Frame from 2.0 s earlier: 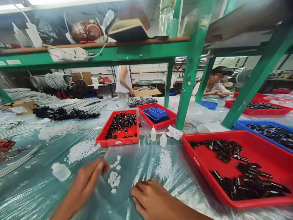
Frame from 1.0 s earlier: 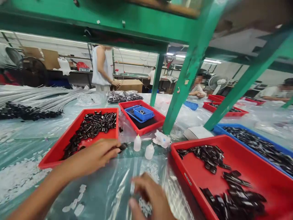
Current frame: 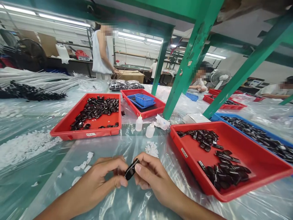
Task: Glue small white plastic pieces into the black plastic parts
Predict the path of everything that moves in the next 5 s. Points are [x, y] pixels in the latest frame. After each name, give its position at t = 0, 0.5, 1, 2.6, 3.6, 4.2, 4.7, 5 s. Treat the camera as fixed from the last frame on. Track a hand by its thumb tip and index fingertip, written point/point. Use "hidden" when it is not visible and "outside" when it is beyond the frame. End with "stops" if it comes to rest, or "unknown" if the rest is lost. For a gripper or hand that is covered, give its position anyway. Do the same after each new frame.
glossy black plastic shell: hidden hidden hidden hidden [123, 156] [122, 153] [115, 156] [118, 156]
left hand: [130, 176]/[128, 184] [128, 168]/[119, 184] [127, 170]/[117, 188] unknown
right hand: [134, 164]/[136, 174] [134, 169]/[137, 177] [134, 172]/[139, 179] [195, 143]/[195, 140] [119, 155]/[126, 149] [125, 154]/[121, 150] [144, 134]/[146, 127] [150, 134]/[153, 128]

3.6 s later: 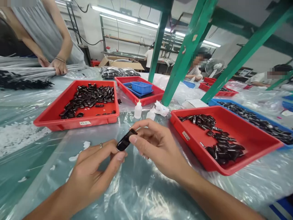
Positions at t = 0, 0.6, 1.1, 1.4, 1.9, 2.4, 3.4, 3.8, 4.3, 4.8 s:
translucent glue squeeze bottle: [151, 116] [151, 116] [151, 116] [150, 118] [143, 129] [143, 133] [141, 146] [142, 146] [143, 147] [145, 148]
glossy black plastic shell: [126, 140] [125, 137] [116, 143] [119, 142] [111, 129] [115, 134] [115, 135] [116, 136] stops
left hand: [120, 149]/[117, 163] [117, 141]/[117, 149] [117, 148]/[118, 133] [122, 147]/[125, 143] [113, 130]/[117, 126] [115, 135]/[121, 129] [115, 136]/[124, 132] stops
right hand: [123, 137]/[129, 133] [128, 138]/[124, 134] [146, 118]/[147, 111] [150, 121]/[153, 114] [143, 133]/[137, 119] [143, 140]/[140, 127] [145, 149]/[133, 140] [146, 148]/[135, 140] [148, 148]/[135, 141] [145, 149]/[135, 142]

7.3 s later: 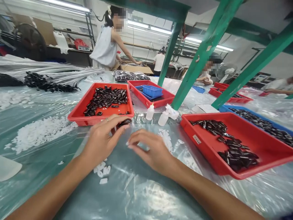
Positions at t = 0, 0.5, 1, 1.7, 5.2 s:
glossy black plastic shell: [125, 123] [133, 136] [134, 133] [138, 141] hidden
small white plastic insert: [128, 144] [142, 132] [138, 129] [144, 140] hidden
left hand: [128, 124]/[130, 121] [138, 138]/[140, 135] [137, 135]/[138, 135] [141, 143]/[144, 142] unknown
right hand: [129, 145]/[127, 148] [143, 135]/[143, 137] [148, 131]/[144, 128] [156, 141]/[156, 145] [191, 129]/[191, 126]

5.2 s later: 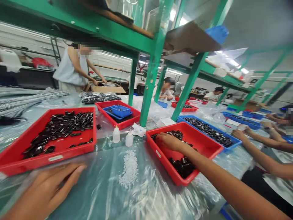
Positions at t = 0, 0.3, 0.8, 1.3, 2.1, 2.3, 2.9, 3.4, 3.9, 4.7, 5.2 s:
translucent glue squeeze bottle: [130, 139] [130, 139] [130, 139] [129, 139] [111, 161] [111, 163] [111, 172] [112, 177] [116, 177] [118, 177] [121, 174]
glossy black plastic shell: hidden hidden [106, 167] [89, 169] [81, 160] [82, 161] [85, 167] [84, 170] stops
right hand: [155, 143]/[156, 139] [155, 140]/[154, 136] [115, 165]/[103, 164] [127, 143]/[133, 132] [110, 167]/[110, 155] [109, 169]/[107, 157] [116, 173]/[103, 164] [120, 182]/[102, 171] [118, 186]/[103, 171] [119, 184]/[104, 171] [127, 173]/[114, 163]

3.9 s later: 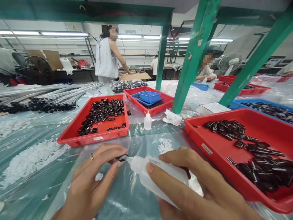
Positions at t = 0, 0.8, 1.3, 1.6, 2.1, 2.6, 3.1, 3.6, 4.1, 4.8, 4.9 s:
translucent glue squeeze bottle: [159, 176] [162, 179] [169, 177] [171, 129] [165, 125] [164, 127] stops
glossy black plastic shell: [121, 158] [122, 160] [122, 159] [124, 160] [111, 146] [103, 135] [111, 142] [124, 158] [124, 162] [109, 167] [107, 170]
small white plastic insert: hidden hidden hidden hidden hidden hidden [123, 182] [128, 157] [127, 157] [112, 161] [110, 162]
left hand: [116, 159]/[124, 154] [117, 160]/[125, 155] [115, 160]/[124, 156] [117, 161]/[124, 156] [112, 150]/[114, 144] [103, 137]/[106, 131] [109, 144]/[114, 139] [122, 159]/[128, 153] [125, 163]/[129, 163] [121, 157]/[115, 171] [120, 160]/[113, 173]
right hand: [162, 189]/[143, 168] [166, 189]/[145, 169] [176, 177]/[160, 163] [172, 135]/[177, 127] [165, 128]/[168, 117] [100, 198]/[100, 200] [117, 177]/[118, 185] [133, 157]/[123, 156] [130, 158]/[121, 159] [160, 162]/[159, 170] [160, 162]/[161, 172]

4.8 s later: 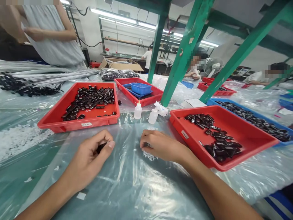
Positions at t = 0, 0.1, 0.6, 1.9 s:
glossy black plastic shell: [101, 147] [100, 149] [116, 148] [119, 151]
small white plastic insert: [105, 142] [103, 142] [124, 144] [126, 148]
tiny white plastic piece: hidden hidden [128, 142] [127, 149]
left hand: [113, 139]/[107, 151] [113, 140]/[105, 153] [122, 147]/[121, 145] [123, 149]/[122, 151]
right hand: [147, 145]/[146, 152] [147, 146]/[148, 153] [129, 141]/[126, 143] [125, 150]/[129, 151]

